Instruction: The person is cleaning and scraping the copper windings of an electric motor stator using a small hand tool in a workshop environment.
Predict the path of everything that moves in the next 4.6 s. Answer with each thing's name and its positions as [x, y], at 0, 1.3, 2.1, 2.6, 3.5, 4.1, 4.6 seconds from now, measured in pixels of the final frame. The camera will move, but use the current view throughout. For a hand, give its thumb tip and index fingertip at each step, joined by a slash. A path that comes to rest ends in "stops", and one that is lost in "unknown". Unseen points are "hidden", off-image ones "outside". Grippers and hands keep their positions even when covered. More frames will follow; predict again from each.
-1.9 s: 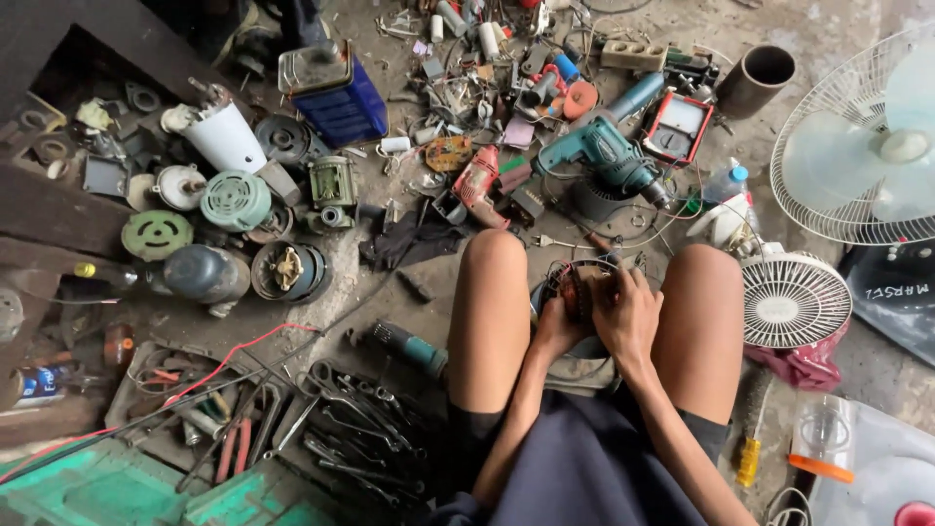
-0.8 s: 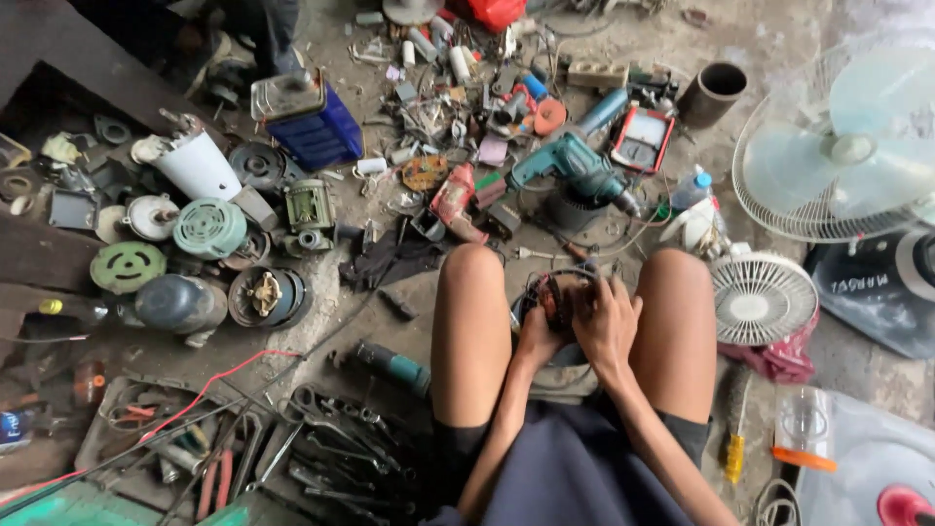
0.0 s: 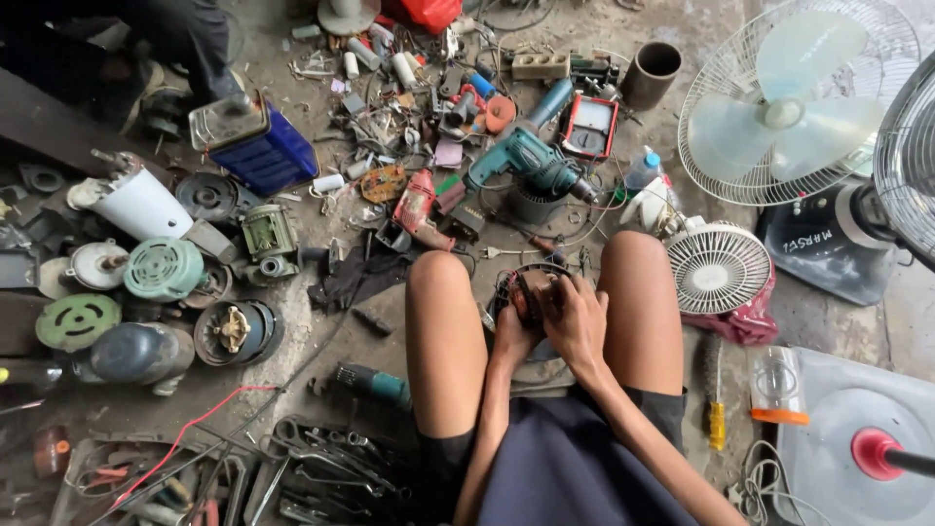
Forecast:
left hand: [551, 323]/[539, 321] [549, 298]/[533, 321] [550, 304]/[531, 316] [544, 324]/[535, 320] [553, 320]/[537, 322] [541, 317]/[527, 318] [545, 334]/[532, 328]
right hand: [533, 293]/[554, 299] [550, 281]/[554, 274] [543, 303]/[560, 294] [542, 302]/[558, 293] [566, 295]/[584, 291] [534, 308]/[549, 303] [526, 284]/[551, 288]

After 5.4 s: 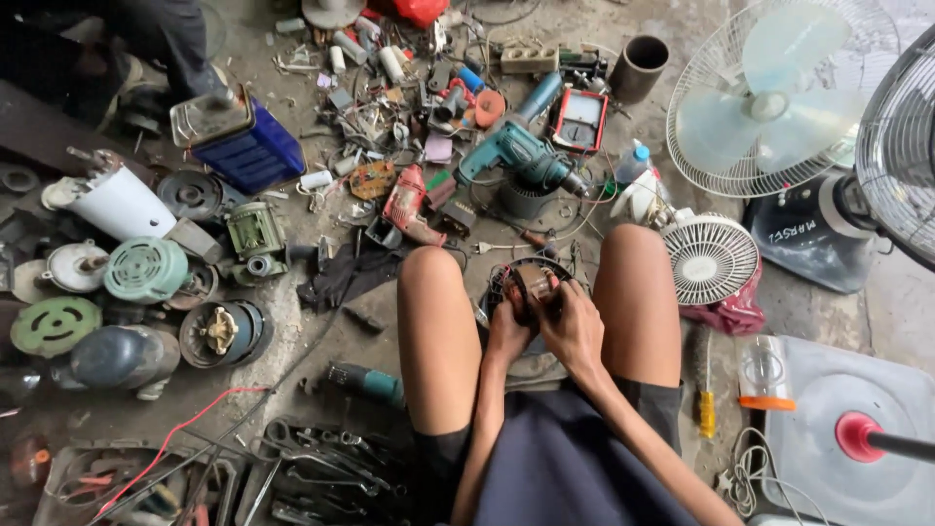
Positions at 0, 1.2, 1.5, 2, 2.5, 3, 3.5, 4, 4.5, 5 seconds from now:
motor stator with copper windings: [532, 289] [528, 279] [530, 281] [529, 298] [527, 296] [527, 286] [515, 265] [515, 280] stops
flat metal file: hidden [592, 284] [592, 284] [592, 284] [592, 284] [582, 276] [577, 277] [575, 289] [574, 292] [565, 302]
left hand: [542, 319]/[533, 316] [520, 276]/[517, 303] [508, 276]/[526, 290] [499, 296]/[504, 301] [494, 296]/[505, 329] [507, 281]/[505, 315] [520, 256]/[504, 287] [522, 271]/[505, 297] [524, 273]/[505, 301] [532, 289]/[508, 307]
right hand: [530, 303]/[555, 304] [629, 229]/[637, 225] [667, 245]/[668, 254] [606, 296]/[614, 297] [587, 305]/[616, 288] [582, 307]/[588, 298] [583, 304]/[592, 301] [577, 315]/[585, 312] [573, 314]/[583, 319] [570, 250]/[578, 253]

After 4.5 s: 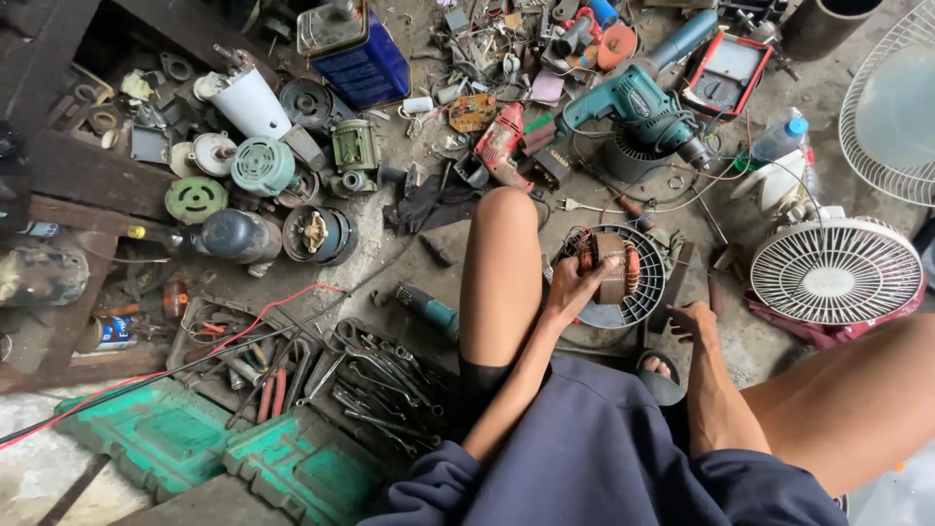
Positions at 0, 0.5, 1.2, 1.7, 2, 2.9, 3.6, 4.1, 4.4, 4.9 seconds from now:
flat metal file: [673, 286] [659, 299] [659, 299] [659, 299] [659, 299] [666, 273] [671, 274] [710, 233] [724, 216] [679, 236]
left hand: [620, 258]/[591, 282] [624, 278]/[592, 291] [621, 280]/[589, 287] [629, 279]/[597, 287] [629, 282]/[597, 288] [623, 269]/[597, 279] [616, 275]/[589, 286] [607, 273]/[605, 267] stops
right hand: [666, 309]/[675, 317] [683, 241]/[691, 245] [669, 259]/[680, 262] [662, 281]/[673, 285] [665, 281]/[676, 286] [666, 306]/[680, 311] [669, 302]/[672, 307] [769, 270]/[789, 269] [770, 243]/[764, 247] [746, 254]/[727, 287]

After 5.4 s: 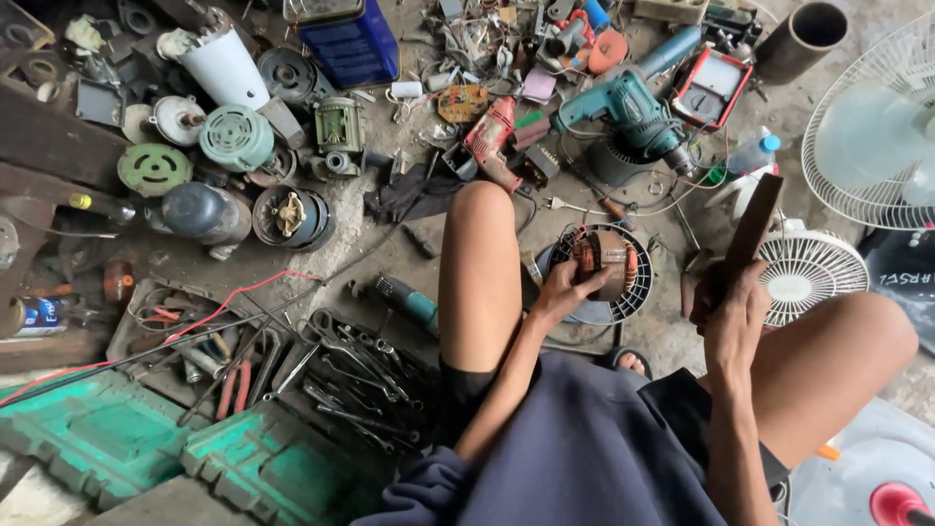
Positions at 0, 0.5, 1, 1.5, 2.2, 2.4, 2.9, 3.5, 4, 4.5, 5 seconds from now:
motor stator with copper windings: [605, 263] [609, 259] [627, 258] [632, 276] [625, 276] [627, 274] [619, 268] [614, 267] [608, 259] [600, 249] [598, 248]
flat metal file: [748, 237] [670, 260] [663, 277] [644, 286] [641, 282] [640, 272] [630, 263] [625, 262] [618, 250] [610, 245] [619, 249]
left hand: [607, 275]/[603, 278] [632, 265]/[599, 281] [650, 296]/[618, 290] [629, 316]/[621, 300] [627, 310]/[627, 291] [623, 312]/[624, 293] [623, 304]/[615, 292] [614, 299]/[607, 297] [621, 290]/[608, 288] [614, 285]/[603, 280] [611, 286]/[598, 281]
right hand: [767, 264]/[703, 279] [672, 278]/[656, 299] [668, 302]/[655, 316] [651, 317]/[636, 351] [650, 315]/[637, 371] [646, 297]/[642, 352] [635, 287]/[626, 333] [632, 288]/[619, 328] [625, 274]/[615, 316] [625, 266]/[619, 306] [624, 282]/[642, 292]

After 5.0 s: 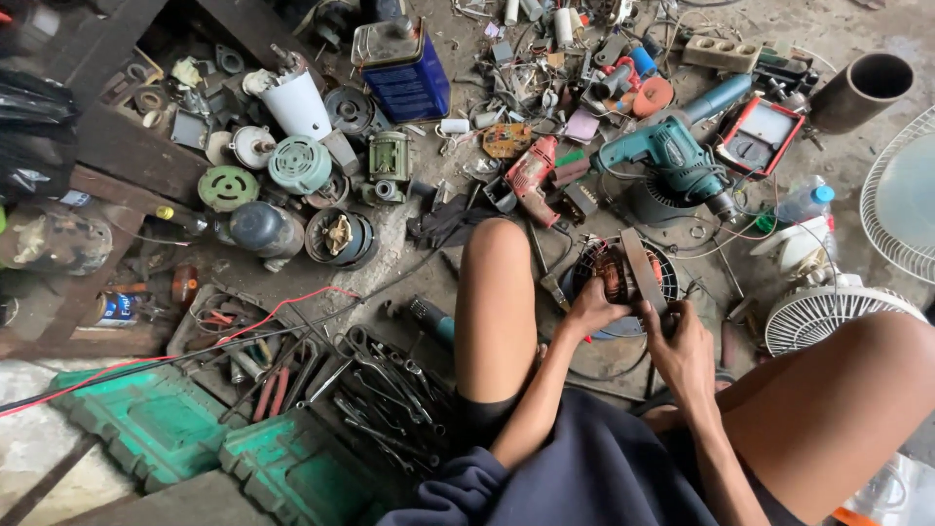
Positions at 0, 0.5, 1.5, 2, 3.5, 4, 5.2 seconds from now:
flat metal file: [643, 273] [640, 269] [640, 267] [645, 263] [643, 281] [634, 281] [643, 294]
right hand: [646, 305]/[665, 318] [637, 310]/[642, 278] [634, 322]/[647, 281] [637, 315]/[648, 274] [636, 338]/[643, 291] [636, 340]/[646, 288] [638, 354]/[646, 308]

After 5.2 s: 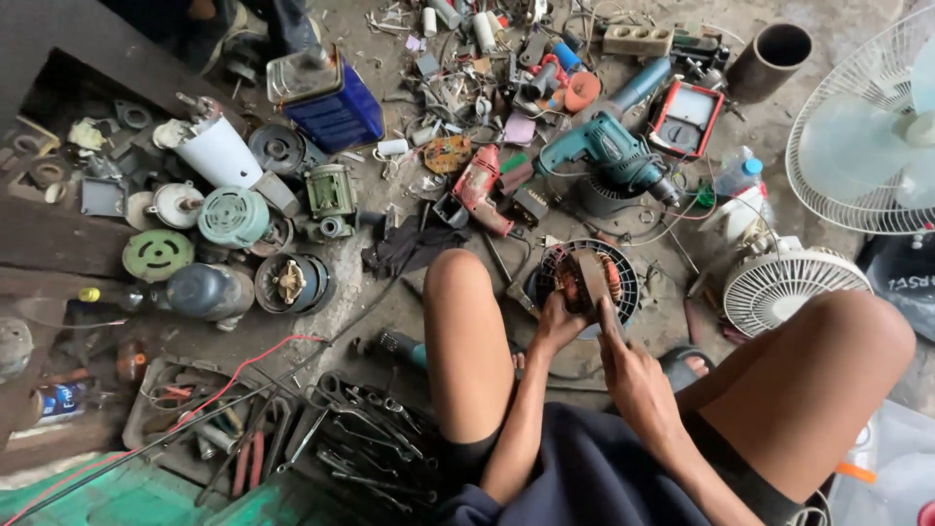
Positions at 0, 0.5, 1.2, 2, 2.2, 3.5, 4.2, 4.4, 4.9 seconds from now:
flat metal file: [596, 288] [584, 268] [586, 264] [590, 271] [579, 260] [583, 260] [584, 249] [588, 289] [583, 261]
left hand: [600, 311]/[590, 313] [595, 311]/[584, 305] [592, 306]/[583, 305] [588, 314]/[576, 300] [581, 309]/[571, 309] [593, 308]/[582, 308] [590, 306]/[578, 300] [600, 318]/[585, 304] [590, 313]/[582, 307]
right hand: [601, 347]/[601, 300] [589, 325]/[591, 281] [586, 312]/[587, 270] [589, 335]/[591, 294] [585, 316]/[585, 274] [587, 310]/[587, 269] [584, 297]/[582, 255] [593, 344]/[591, 299] [590, 309]/[597, 265]

